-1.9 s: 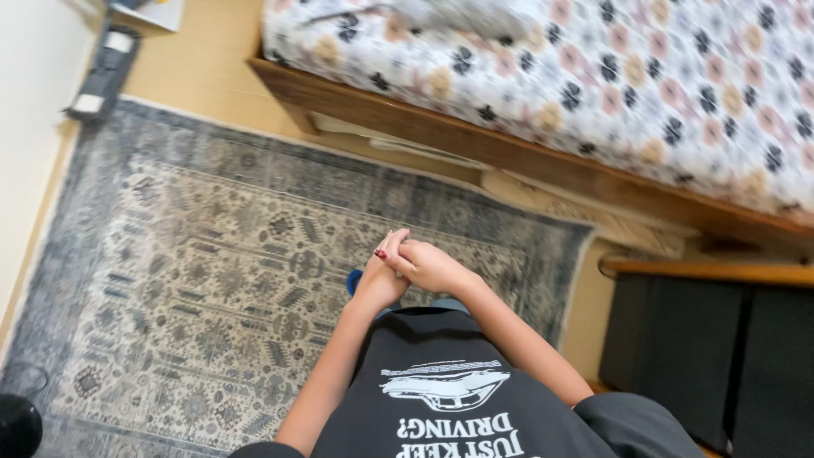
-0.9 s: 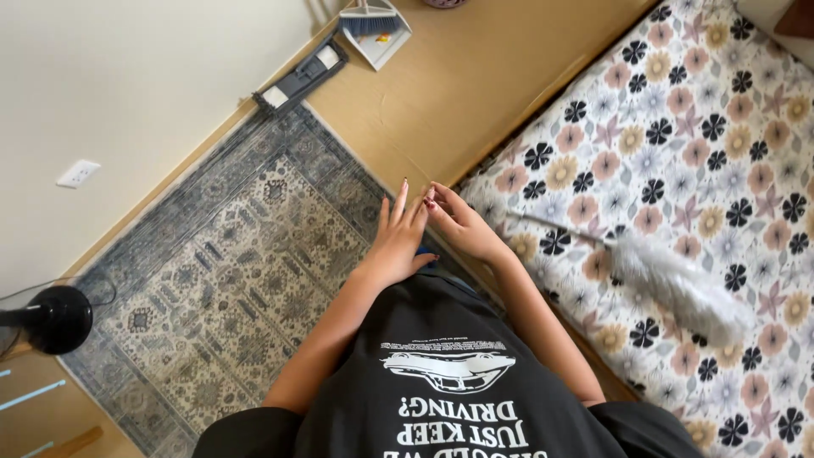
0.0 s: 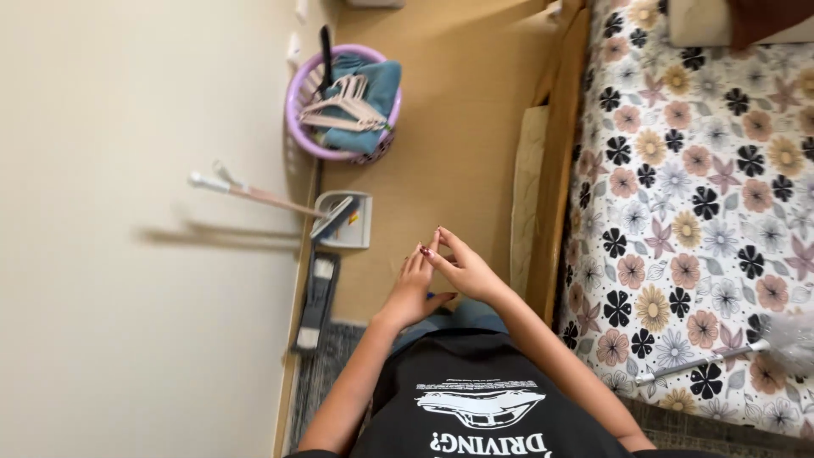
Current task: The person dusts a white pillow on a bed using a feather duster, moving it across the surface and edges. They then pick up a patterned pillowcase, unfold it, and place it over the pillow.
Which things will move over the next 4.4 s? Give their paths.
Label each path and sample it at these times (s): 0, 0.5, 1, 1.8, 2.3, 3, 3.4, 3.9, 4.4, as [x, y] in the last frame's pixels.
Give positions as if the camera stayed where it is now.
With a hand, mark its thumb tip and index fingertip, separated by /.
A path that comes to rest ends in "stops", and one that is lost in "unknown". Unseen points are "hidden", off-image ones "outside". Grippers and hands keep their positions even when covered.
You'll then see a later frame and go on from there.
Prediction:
white pillow: hidden hidden outside outside outside outside outside [759, 78] [756, 96]
grey feather duster: [791, 341] [791, 341] [791, 341] [791, 341] [791, 341] [791, 341] [791, 341] [791, 341] [790, 219]
left hand: [453, 297]/[432, 235] [525, 164]/[528, 116] outside outside outside outside outside outside [750, 84]/[812, 20]
right hand: [431, 256]/[440, 230] [533, 129]/[520, 140] outside outside outside outside [797, 175]/[771, 186] [692, 207]/[668, 212] [626, 256]/[639, 274]

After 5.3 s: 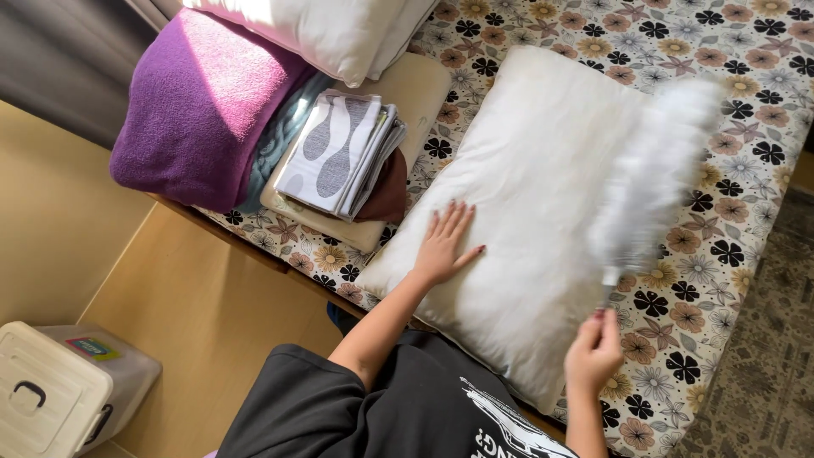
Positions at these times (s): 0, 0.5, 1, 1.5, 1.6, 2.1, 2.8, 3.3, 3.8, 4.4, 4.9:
grey feather duster: [646, 191] [599, 235] [454, 292] [664, 250] [585, 213] [709, 200] [713, 127] [713, 128] [737, 150] [667, 108] [592, 152]
left hand: [485, 251]/[472, 208] [395, 269]/[376, 254] [400, 275]/[377, 253] [461, 246]/[416, 219] [502, 267]/[446, 227] [517, 304]/[463, 241] [523, 296]/[467, 238] stops
right hand: [593, 317]/[588, 311] [598, 347]/[595, 343] [529, 358]/[527, 356] [606, 349]/[601, 340] [574, 334]/[568, 326] [689, 292]/[682, 293] [709, 207]/[703, 207] [710, 198]/[708, 195] [728, 212]/[724, 210] [683, 176]/[678, 182] [638, 260]/[631, 259]

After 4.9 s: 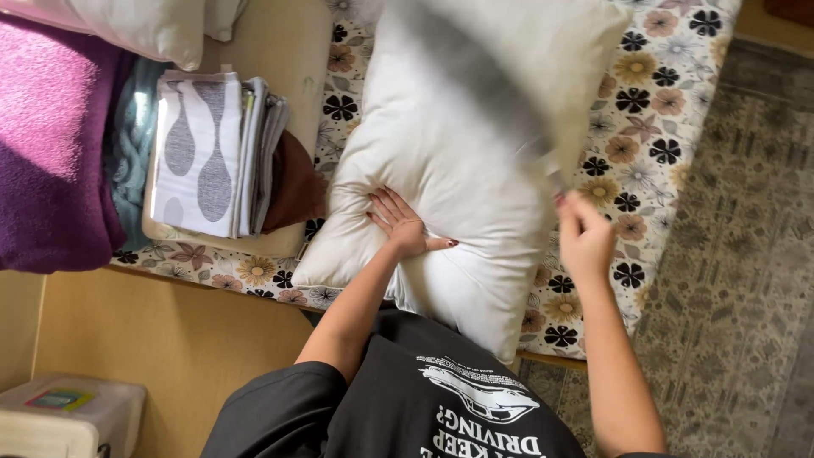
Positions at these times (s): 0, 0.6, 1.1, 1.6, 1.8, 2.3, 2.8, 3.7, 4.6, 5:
white pillow: [460, 155] [460, 155] [460, 155] [469, 151] [460, 158] [470, 159] [468, 162] [463, 167] [443, 131] [443, 131]
grey feather duster: [490, 92] [453, 223] [401, 247] [392, 270] [433, 261] [384, 267] [514, 327] [298, 252] [338, 236] [547, 300]
left hand: [454, 243]/[387, 192] [372, 281]/[321, 221] [326, 257]/[307, 243] [319, 252]/[321, 250] [312, 258]/[317, 258] [304, 255]/[312, 250] [297, 259]/[306, 255] [291, 271]/[292, 260] [328, 223]/[305, 193] [365, 236]/[328, 197]
right hand: [563, 205]/[558, 200] [549, 314]/[543, 307] [485, 354]/[477, 344] [456, 395]/[456, 376] [430, 380]/[431, 364] [395, 381]/[396, 366] [449, 383]/[449, 374] [354, 350]/[361, 351] [380, 352]/[379, 355] [494, 349]/[478, 356]

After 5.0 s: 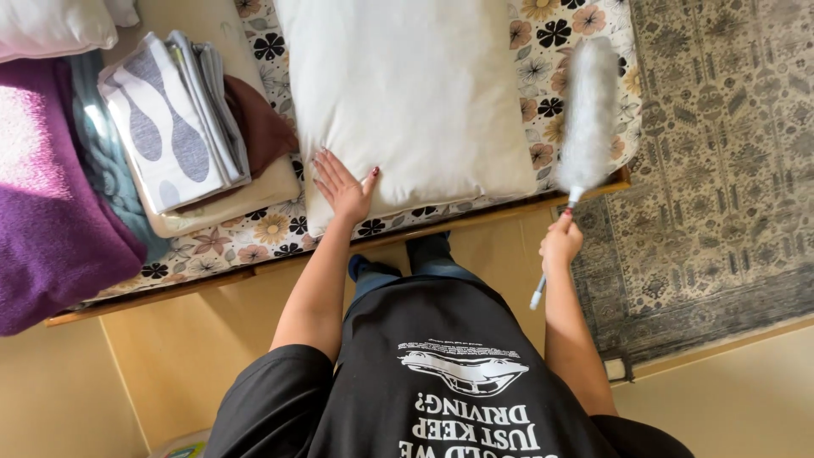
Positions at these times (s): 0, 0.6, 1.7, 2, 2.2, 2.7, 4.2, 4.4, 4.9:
grey feather duster: [586, 130] [598, 48] outside outside outside outside [430, 135] [419, 234] [408, 231]
left hand: [378, 169]/[325, 152] [381, 168]/[330, 152] [433, 74]/[364, 56] [425, 79]/[363, 65] [423, 79]/[361, 66] [422, 82]/[359, 69] [373, 265]/[390, 248] [349, 260]/[369, 253] [341, 257]/[353, 235]
right hand: [561, 212]/[549, 227] [582, 142]/[571, 163] [550, 30]/[545, 50] outside outside outside [532, 195]/[519, 185] [530, 222]/[513, 213] [509, 217]/[497, 212]

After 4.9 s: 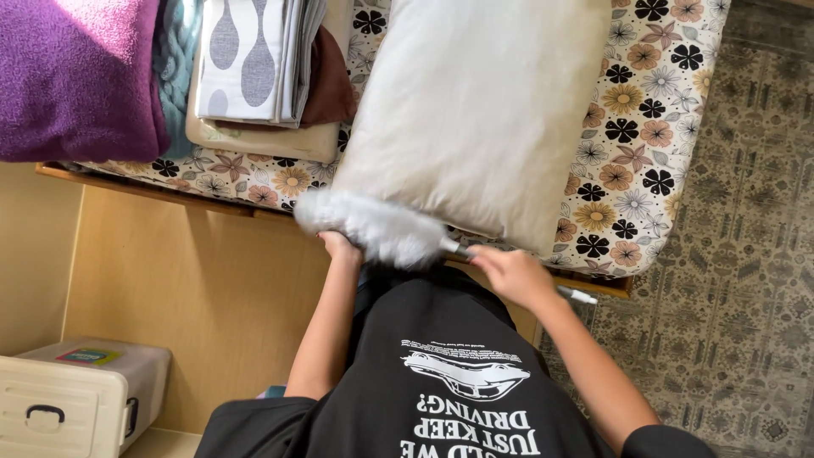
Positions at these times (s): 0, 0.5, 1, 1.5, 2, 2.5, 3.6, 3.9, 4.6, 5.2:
white pillow: [471, 95] [471, 95] [505, 94] [515, 88] [514, 85] [491, 96] [490, 97] [488, 101] [502, 103] [520, 89]
grey feather duster: [384, 232] [406, 199] [679, 151] [377, 167] [585, 170] [644, 220] [576, 106] [616, 78] [705, 83] [433, 116]
left hand: [317, 229]/[339, 215] [322, 195]/[338, 192] [387, 166]/[365, 173] [410, 149]/[427, 147] [412, 141]/[430, 138] [376, 156]/[375, 163] [376, 162]/[367, 173] [376, 165]/[367, 171] [390, 166]/[389, 184] [427, 192]/[426, 188]
right hand: [479, 264]/[472, 255] [493, 265]/[487, 254] [584, 262]/[574, 266] [492, 253]/[494, 259] [552, 277]/[538, 279] [585, 286]/[567, 295] [618, 197]/[607, 217] [596, 168]/[582, 181] [665, 169]/[660, 162] [522, 166]/[505, 143]

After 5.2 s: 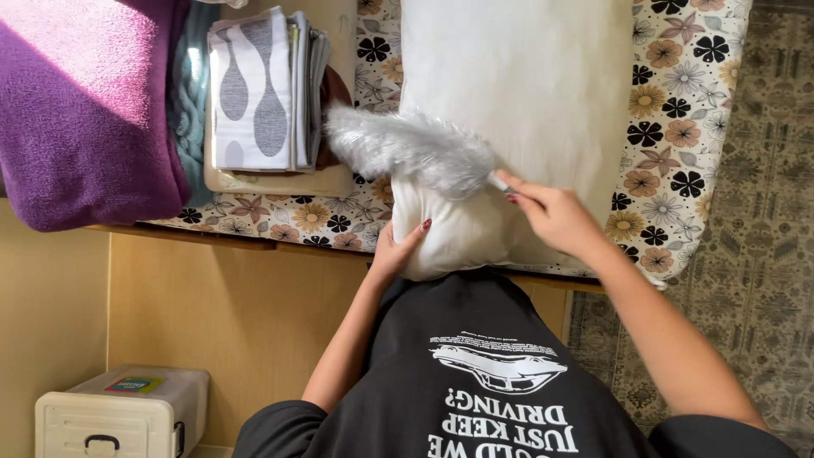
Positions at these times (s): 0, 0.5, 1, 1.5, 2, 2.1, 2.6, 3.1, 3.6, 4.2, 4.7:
white pillow: [513, 108] [518, 102] [515, 108] [522, 111] [518, 106] [519, 107] [519, 108] [495, 118] [482, 104] stops
grey feather duster: [426, 153] [411, 175] [410, 157] [412, 183] [400, 220] [436, 194] [500, 148] [673, 236] [697, 91] [551, 142] [560, 60]
left hand: [427, 226]/[425, 219] [432, 228]/[426, 213] [419, 235]/[413, 216] [415, 238]/[413, 224] [385, 224]/[404, 222] [372, 207]/[405, 212] [398, 209]/[400, 220] [383, 211]/[378, 218] [504, 144]/[476, 109] [525, 154]/[477, 111] [525, 153]/[465, 111]
right hand: [521, 198]/[502, 175] [509, 225]/[490, 210] [489, 226]/[476, 199] [481, 258]/[473, 233] [464, 296]/[452, 276] [499, 291]/[493, 270] [510, 273]/[525, 256] [610, 281]/[615, 273] [662, 193]/[665, 171] [627, 142]/[630, 144] [643, 96]/[639, 102]

